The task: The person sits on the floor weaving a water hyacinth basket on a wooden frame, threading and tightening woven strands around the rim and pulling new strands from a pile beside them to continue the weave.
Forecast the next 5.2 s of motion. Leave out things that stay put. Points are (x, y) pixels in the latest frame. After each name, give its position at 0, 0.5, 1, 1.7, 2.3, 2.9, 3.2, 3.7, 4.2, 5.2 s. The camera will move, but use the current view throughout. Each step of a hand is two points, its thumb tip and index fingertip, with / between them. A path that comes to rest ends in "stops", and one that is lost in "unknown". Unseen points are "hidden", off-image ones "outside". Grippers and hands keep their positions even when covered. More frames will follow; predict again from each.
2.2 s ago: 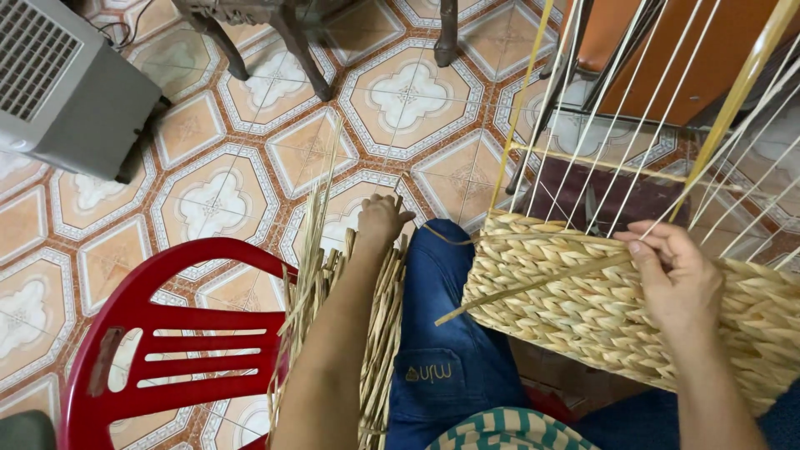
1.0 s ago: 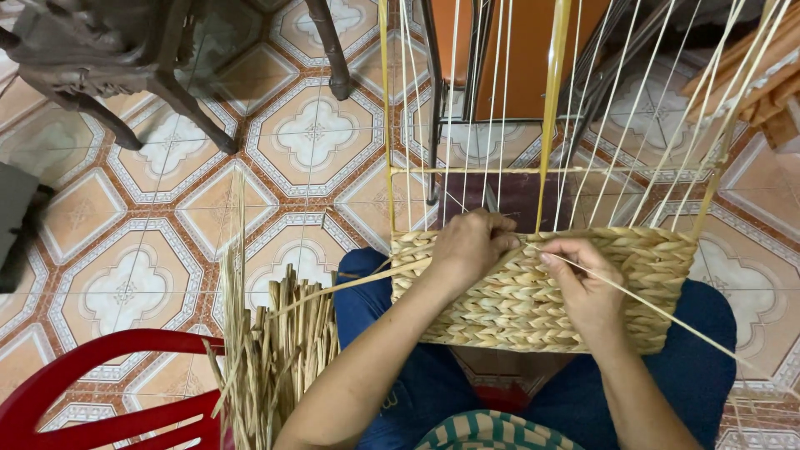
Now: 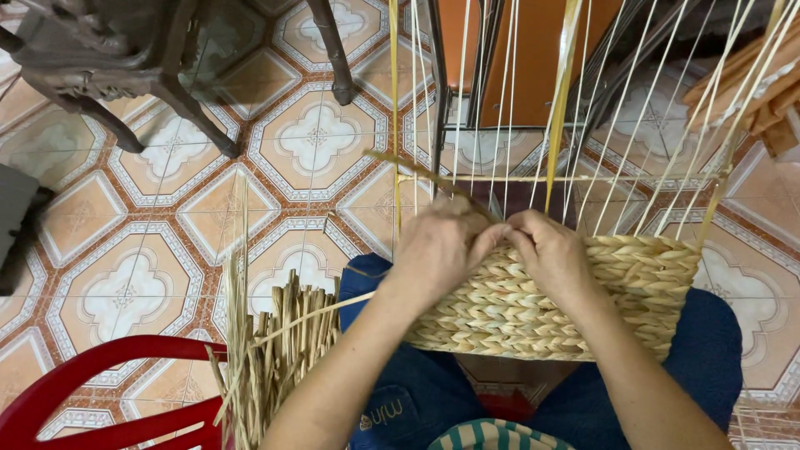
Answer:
dried water hyacinth strand: (338, 305) (349, 350) (350, 300) (425, 97) (341, 276) (300, 289) (295, 351) (439, 281) (315, 305) (584, 178)
left hand: (500, 232)/(487, 223) (499, 252)/(497, 235) (468, 260)/(460, 247) (493, 213)/(491, 213) (455, 244)/(453, 228) (461, 235)/(448, 222) (473, 230)/(471, 223) (432, 235)/(418, 234) (437, 255)/(437, 240) (457, 244)/(462, 221)
right hand: (508, 233)/(509, 231) (513, 234)/(505, 229) (521, 225)/(518, 218) (506, 227)/(501, 220) (488, 228)/(487, 223) (476, 233)/(478, 229) (491, 232)/(486, 228) (478, 230)/(475, 225) (473, 238)/(468, 228) (465, 234)/(466, 236)

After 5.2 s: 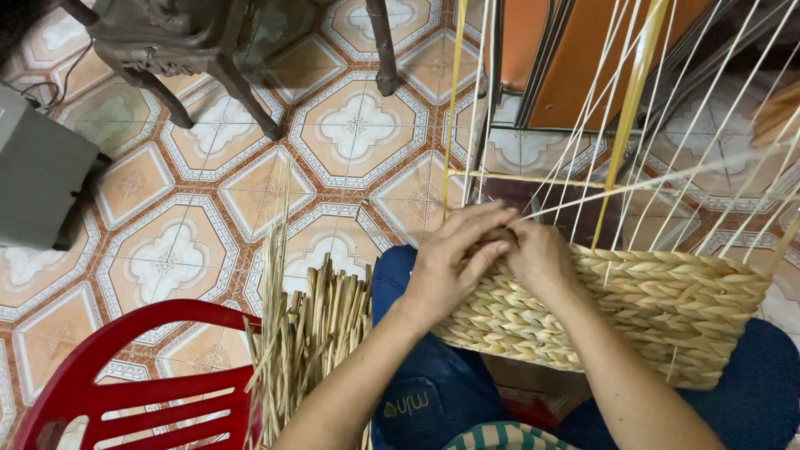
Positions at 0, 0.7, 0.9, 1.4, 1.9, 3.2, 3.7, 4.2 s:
woven water hyacinth basket on frame: (594, 302) (594, 304) (591, 303) (589, 307) (578, 313) (591, 314) (581, 309) (579, 310)
dried water hyacinth strand: (638, 186) (326, 281) (325, 279) (329, 343) (429, 299) (408, 316) (429, 292) hidden
dried water hyacinth strand: hidden hidden hidden hidden hidden (223, 319) (311, 272) (307, 264)
left hand: (500, 242)/(507, 219) (463, 243)/(455, 231) (482, 229)/(463, 222) (487, 243)/(487, 234) (441, 246)/(435, 251) (167, 153)/(174, 155) (471, 239)/(469, 234) (473, 242)/(463, 234)
right hand: (500, 234)/(500, 237) (489, 236)/(484, 230) (486, 229)/(486, 226) (492, 228)/(483, 222) (482, 233)/(481, 227) (530, 254)/(522, 239) (498, 249)/(495, 250) (487, 261)/(490, 262)

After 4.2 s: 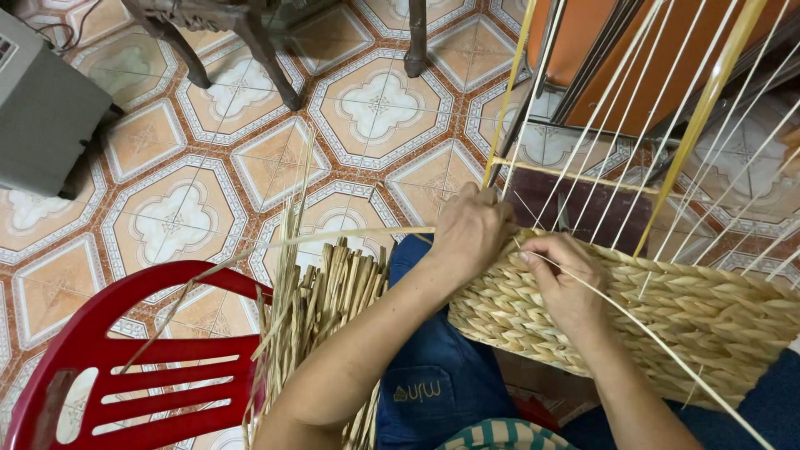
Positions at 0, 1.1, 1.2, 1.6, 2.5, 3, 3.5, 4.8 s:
dried water hyacinth strand: hidden (442, 119) (513, 150) (446, 178) hidden hidden hidden (435, 245)
dried water hyacinth strand: (338, 234) (358, 247) (350, 260) (345, 276) (342, 273) (374, 81) (456, 251) (415, 274)
dried water hyacinth strand: hidden hidden hidden hidden hidden (363, 258) (459, 95) (430, 204)
left hand: (513, 231)/(503, 221) (515, 228)/(508, 211) (519, 216)/(513, 204) (511, 237)/(519, 221) (480, 241)/(467, 219) (484, 213)/(481, 203) (485, 192)/(502, 198) (390, 176)/(401, 177)
right hand: (525, 252)/(528, 253) (527, 221)/(529, 215) (529, 221)/(531, 214) (513, 224)/(514, 213) (503, 227)/(499, 213) (499, 212)/(508, 199) (497, 230)/(497, 209) (539, 260)/(527, 257)

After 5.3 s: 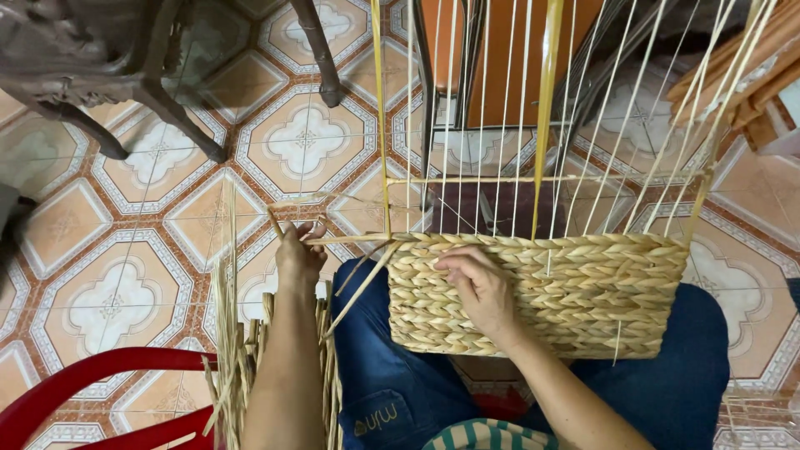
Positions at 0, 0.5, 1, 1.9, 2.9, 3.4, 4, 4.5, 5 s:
woven water hyacinth basket on frame: (534, 288) (537, 295) (534, 299) (536, 291) (544, 296) stops
dried water hyacinth strand: (356, 294) (356, 294) (356, 294) (314, 310) (428, 100) (483, 98) (452, 331) (431, 325) (448, 330)
dried water hyacinth strand: (344, 239) (339, 242) (321, 245) (265, 199) (300, 226) (305, 245) (301, 260) (338, 260) (528, 242)
left hand: (283, 225)/(308, 227) (283, 226)/(282, 236) (300, 268)/(308, 286) (392, 253)/(388, 241) (391, 224)/(406, 229) (387, 228)/(400, 235) (399, 249)/(398, 233) (413, 237)/(415, 227) (412, 236)/(412, 230)
right hand: (454, 267)/(442, 267) (455, 274)/(444, 274) (431, 244)/(421, 234) (367, 221)/(374, 222) (410, 233)/(418, 200) (415, 233)/(416, 210) (420, 285)/(416, 283) (436, 253)/(430, 229) (482, 227)/(470, 214)

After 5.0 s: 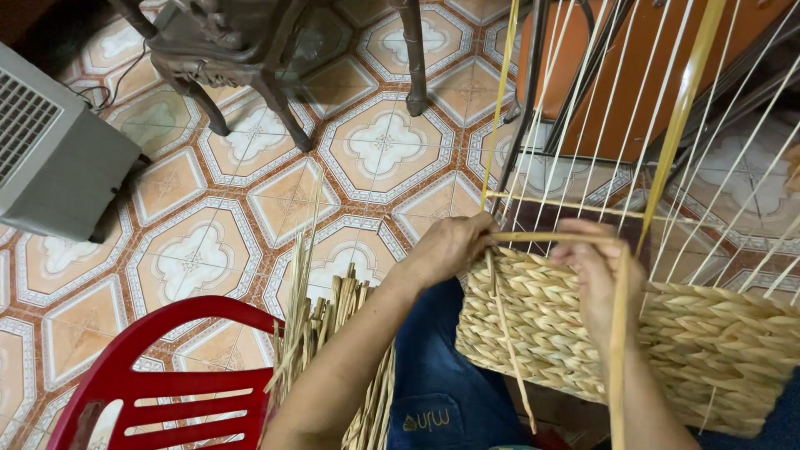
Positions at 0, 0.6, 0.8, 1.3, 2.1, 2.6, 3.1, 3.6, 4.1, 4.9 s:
woven water hyacinth basket on frame: (625, 331) (621, 332) (624, 331) (621, 328) (621, 332) (622, 332) (621, 331) (615, 330) (601, 325) (588, 323)
dried water hyacinth strand: (509, 344) (498, 352) (497, 344) (502, 338) (584, 254) (585, 249) hidden hidden hidden hidden
dried water hyacinth strand: (621, 269) (587, 256) (599, 219) (679, 190) (691, 175) (514, 335) (547, 305) (538, 297) stops
left hand: (492, 242)/(492, 236) (490, 244)/(495, 230) (497, 243)/(498, 240) (497, 227)/(500, 224) (510, 244)/(505, 239) (506, 239)/(503, 231) (514, 238)/(513, 235) (502, 224)/(509, 222) (483, 231)/(495, 224) (360, 310)/(350, 311)
right hand: (574, 245)/(563, 230) (522, 253)/(513, 248) (550, 256)/(558, 228) (554, 290)/(555, 264) (547, 264)/(554, 242) (538, 280)/(526, 264) (532, 252)/(529, 247) (532, 261)/(543, 261) (544, 262)/(551, 265) (560, 268)/(560, 267)

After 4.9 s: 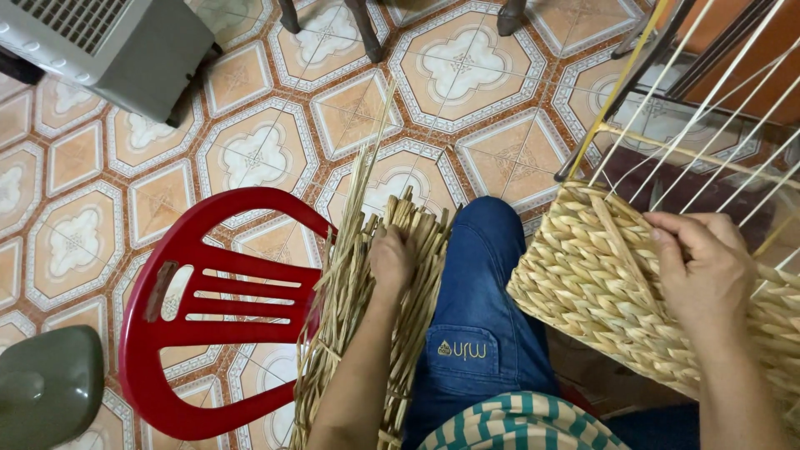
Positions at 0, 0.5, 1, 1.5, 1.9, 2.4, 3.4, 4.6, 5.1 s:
woven water hyacinth basket on frame: (675, 300) (727, 313) (722, 314) (723, 308) (730, 308) (726, 310) (735, 313) stops
dried water hyacinth strand: hidden (442, 294) (636, 215) outside (535, 302) (732, 247) (680, 287) (675, 274) outside
dried water hyacinth strand: (631, 262) (652, 276) (680, 294) (680, 294) (680, 294) (644, 238) outside outside outside
left hand: (411, 238)/(401, 237) (567, 259)/(577, 252) (609, 188)/(614, 177) (613, 190)/(613, 177) (610, 202)/(611, 193) (615, 181)/(616, 178) (633, 187)/(626, 187) (652, 187)/(652, 173) (656, 206)/(643, 202)
right hand: (658, 234)/(657, 233) (615, 261)/(610, 241) outside (631, 202)/(634, 198) (618, 199)/(621, 185) (615, 262)/(625, 258) (714, 196)/(692, 190) (695, 277)/(717, 258) (717, 217)/(725, 202)

